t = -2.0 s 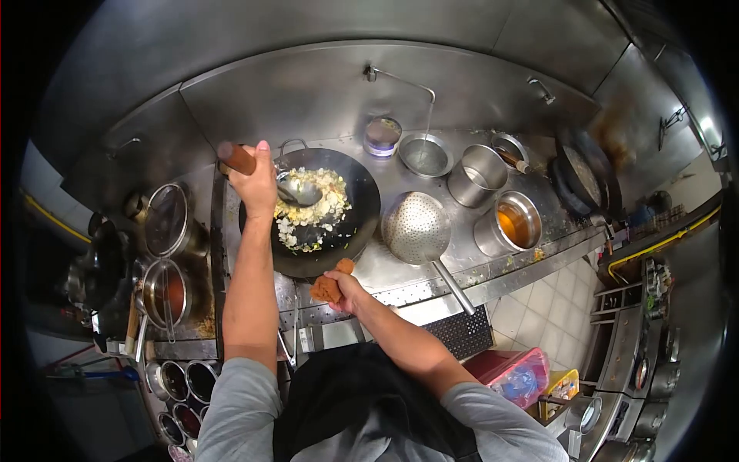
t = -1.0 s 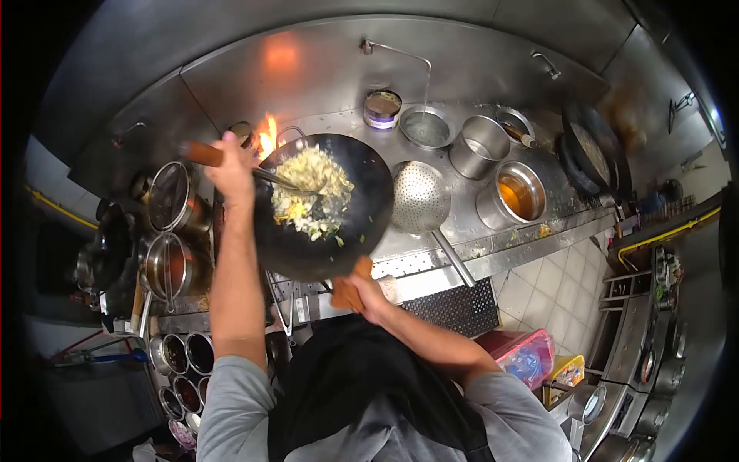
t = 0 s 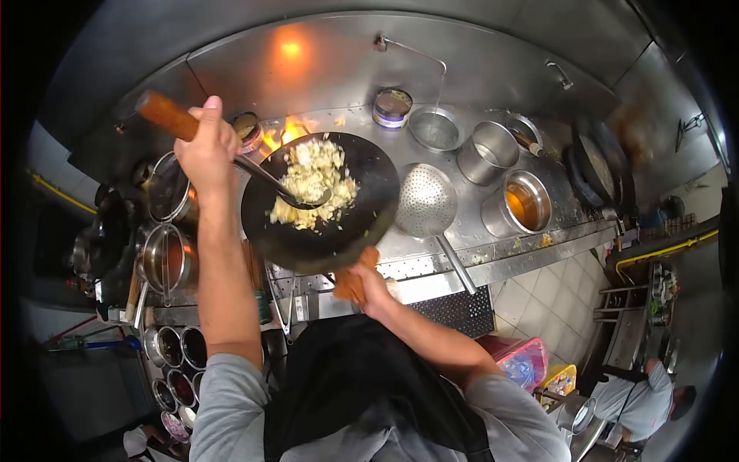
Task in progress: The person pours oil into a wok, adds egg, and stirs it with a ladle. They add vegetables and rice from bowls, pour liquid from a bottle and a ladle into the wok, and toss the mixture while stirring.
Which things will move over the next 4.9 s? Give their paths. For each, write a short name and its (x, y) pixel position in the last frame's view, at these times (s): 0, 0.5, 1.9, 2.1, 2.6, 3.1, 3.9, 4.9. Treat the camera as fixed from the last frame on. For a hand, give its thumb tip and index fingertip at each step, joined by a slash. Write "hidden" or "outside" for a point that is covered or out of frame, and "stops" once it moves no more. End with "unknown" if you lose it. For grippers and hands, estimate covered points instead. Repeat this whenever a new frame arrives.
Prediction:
black wok: (321, 203) (312, 179) (312, 179) (312, 179) (312, 179) (312, 179) (315, 198) (331, 205)
metal ladle with wooden handle: (245, 163) (280, 163) (260, 141) (271, 150) (275, 175) (272, 146) (260, 176) (264, 163)
orange cloth: (352, 281) (352, 265) (406, 301) (405, 300) (407, 300) (354, 271) (340, 267) (355, 289)
left hand: (216, 101)/(216, 126) (269, 123)/(268, 139) (242, 109)/(246, 125) (255, 113)/(257, 130) (264, 124)/(263, 142) (262, 109)/(260, 129) (226, 109)/(223, 127) (235, 124)/(238, 143)
right hand: (351, 267)/(344, 267) (351, 249)/(346, 256) (412, 285)/(401, 292) (412, 285)/(399, 291) (416, 282)/(399, 288) (363, 247)/(349, 264) (340, 254)/(333, 261) (353, 275)/(346, 275)

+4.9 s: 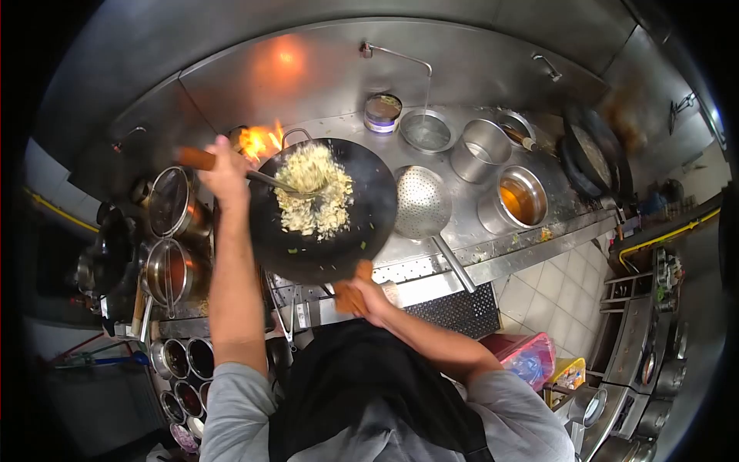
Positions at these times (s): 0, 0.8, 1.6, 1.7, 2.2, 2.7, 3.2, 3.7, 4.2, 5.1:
black wok: (322, 211) (313, 196) (302, 187) stops
metal ladle with wooden handle: (254, 174) (277, 193) (266, 162) (270, 166) (240, 161) (276, 164) (270, 178) (269, 163) (288, 167) (272, 168)
orange cloth: (352, 293) (337, 262) (395, 297) (405, 303) (410, 306) (409, 307) (413, 311) (409, 308) (415, 313) (334, 258)
left hand: (224, 139)/(228, 157) (259, 143)/(261, 162) (255, 127)/(257, 145) (258, 132)/(260, 149) (225, 128)/(229, 142) (269, 123)/(269, 141) (263, 132)/(262, 150) (258, 125)/(258, 140) (274, 127)/(274, 146) (259, 130)/(260, 145)
right hand: (349, 279)/(342, 280) (334, 249)/(327, 254) (399, 279)/(389, 287) (408, 288)/(398, 295) (416, 289)/(405, 296) (417, 289)/(404, 295) (421, 293)/(407, 300) (416, 291)/(403, 298) (421, 296)/(407, 303) (339, 235)/(328, 253)

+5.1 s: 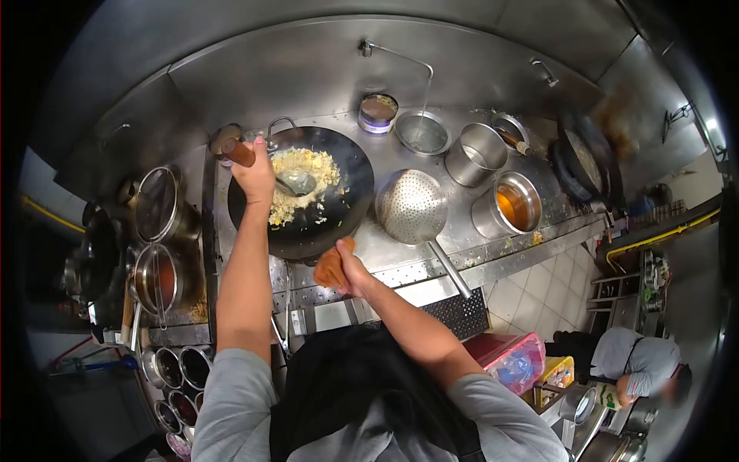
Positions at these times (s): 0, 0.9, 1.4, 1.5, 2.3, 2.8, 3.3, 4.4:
black wok: (301, 193) (321, 238) (316, 228) (312, 218) (313, 210) (301, 193) stops
metal ladle with wooden handle: (270, 174) (230, 204) (245, 232) (275, 217) (264, 189) (259, 172) (270, 170) (261, 164)
orange cloth: (333, 267) (363, 327) (345, 302) (330, 284) (334, 276) (343, 274) (411, 315) (417, 318)
left hand: (257, 133)/(258, 149) (183, 152)/(188, 181) (213, 170)/(217, 201) (244, 167)/(250, 189) (237, 134)/(238, 162) (249, 131)/(250, 149) (258, 132)/(260, 151) (250, 134)/(253, 150)
right hand: (339, 244)/(326, 261) (354, 306)/(345, 304) (345, 291)/(335, 291) (332, 277)/(323, 279) (332, 263)/(324, 269) (342, 256)/(336, 264) (414, 302)/(405, 308) (421, 306)/(412, 312)

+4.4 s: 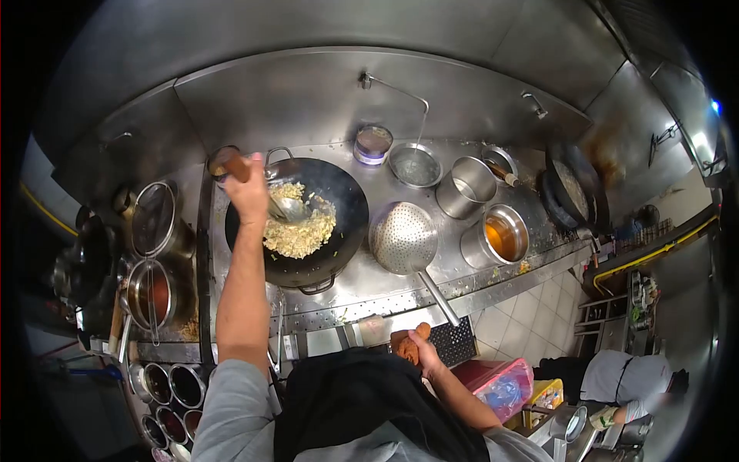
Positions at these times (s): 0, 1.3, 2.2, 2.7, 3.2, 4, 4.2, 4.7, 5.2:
black wok: (298, 223) (298, 223) (312, 245) (322, 263) (322, 267) (321, 263) (313, 241) (298, 224) (298, 224)
metal ladle with wooden handle: (264, 193) (253, 192) (259, 217) (257, 225) (249, 252) (243, 217) (269, 225) (260, 205) (276, 205)
orange cloth: (408, 345) (343, 307) (329, 313) (348, 346) (356, 349) (358, 345) (330, 302) (363, 321) (395, 343)
left hand: (256, 162)/(257, 178) (242, 157)/(246, 174) (225, 165)/(226, 182) (227, 179)/(232, 203) (217, 196)/(219, 225) (213, 161)/(214, 191) (250, 166)/(248, 195) (253, 165)/(253, 184) (264, 162)/(265, 177)
right hand: (411, 334)/(402, 339) (347, 287)/(336, 302) (330, 306)/(325, 308) (344, 330)/(336, 329) (349, 331)/(339, 329) (352, 327)/(342, 326) (330, 291)/(323, 295) (366, 305)/(357, 313) (398, 332)/(387, 339)

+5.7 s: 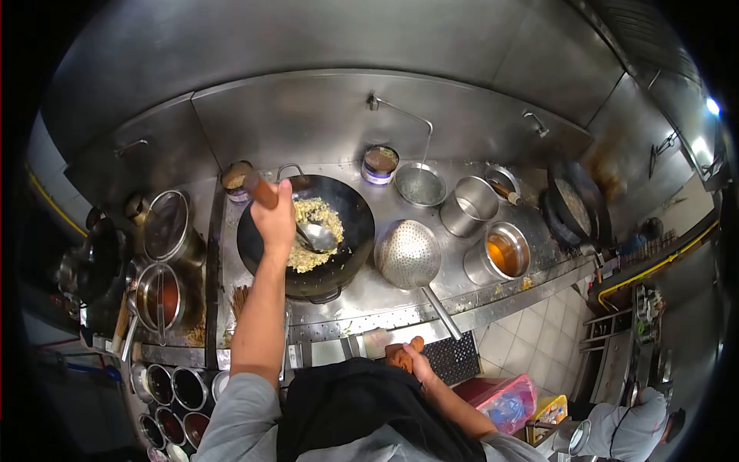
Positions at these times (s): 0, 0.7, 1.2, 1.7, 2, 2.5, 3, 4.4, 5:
black wok: (306, 237) (306, 237) (306, 237) (306, 237) (306, 237) (315, 256) (315, 256) (316, 243) (311, 238)
metal ladle with wooden handle: (292, 223) (263, 229) (279, 206) (282, 217) (273, 215) (261, 224) (294, 248) (285, 227) (282, 212)
orange cloth: (402, 356) (398, 352) (401, 353) (375, 340) (334, 311) (340, 326) (332, 318) (333, 304) (389, 351)
left hand: (287, 183)/(286, 201) (255, 184)/(253, 200) (273, 163)/(272, 182) (274, 181)/(271, 196) (266, 180)/(267, 198) (244, 152)/(238, 170) (274, 195)/(272, 214) (276, 183)/(276, 202) (279, 172)/(278, 190)
right hand: (405, 344)/(394, 350) (403, 342)/(392, 349) (408, 340)/(397, 346) (387, 321)/(373, 334) (340, 290)/(329, 306) (335, 303)/(327, 306) (335, 311)/(328, 314) (333, 293)/(326, 297) (392, 337)/(382, 344)

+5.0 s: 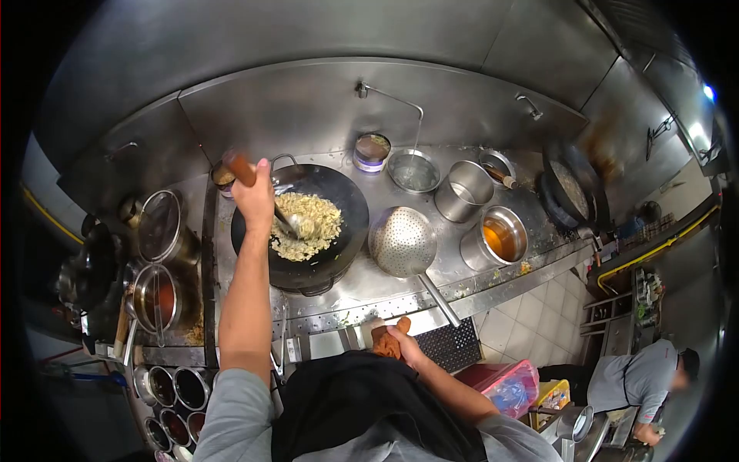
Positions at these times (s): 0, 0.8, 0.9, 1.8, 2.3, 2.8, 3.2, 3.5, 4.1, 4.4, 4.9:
black wok: (301, 228) (301, 228) (301, 228) (301, 228) (301, 228) (304, 224) (308, 246) (314, 264) (318, 248) (322, 263) (314, 250)
metal ladle with wooden handle: (270, 204) (277, 205) (273, 198) (258, 207) (274, 226) (262, 195) (247, 229) (241, 226) (270, 247) (244, 238) (259, 236)
orange cloth: (387, 341) (389, 343) (391, 343) (391, 341) (384, 339) (325, 296) (333, 314) (354, 347) (333, 309) (356, 345) (339, 317)
left hand: (265, 164)/(265, 182) (264, 164)/(266, 180) (259, 156)/(262, 173) (242, 167)/(243, 182) (252, 189)/(253, 205) (251, 160)/(252, 177) (223, 158)/(219, 178) (208, 181)/(211, 203) (244, 197)/(246, 221) (210, 188)/(214, 217) (234, 182)/(236, 209)
right hand: (389, 327)/(380, 334) (393, 327)/(383, 335) (394, 328)/(384, 335) (395, 327)/(382, 334) (389, 323)/(374, 332) (327, 278)/(321, 290) (329, 298)/(325, 301) (343, 329)/(336, 333) (336, 304)/(326, 306) (351, 326)/(341, 325) (341, 308)/(333, 310)

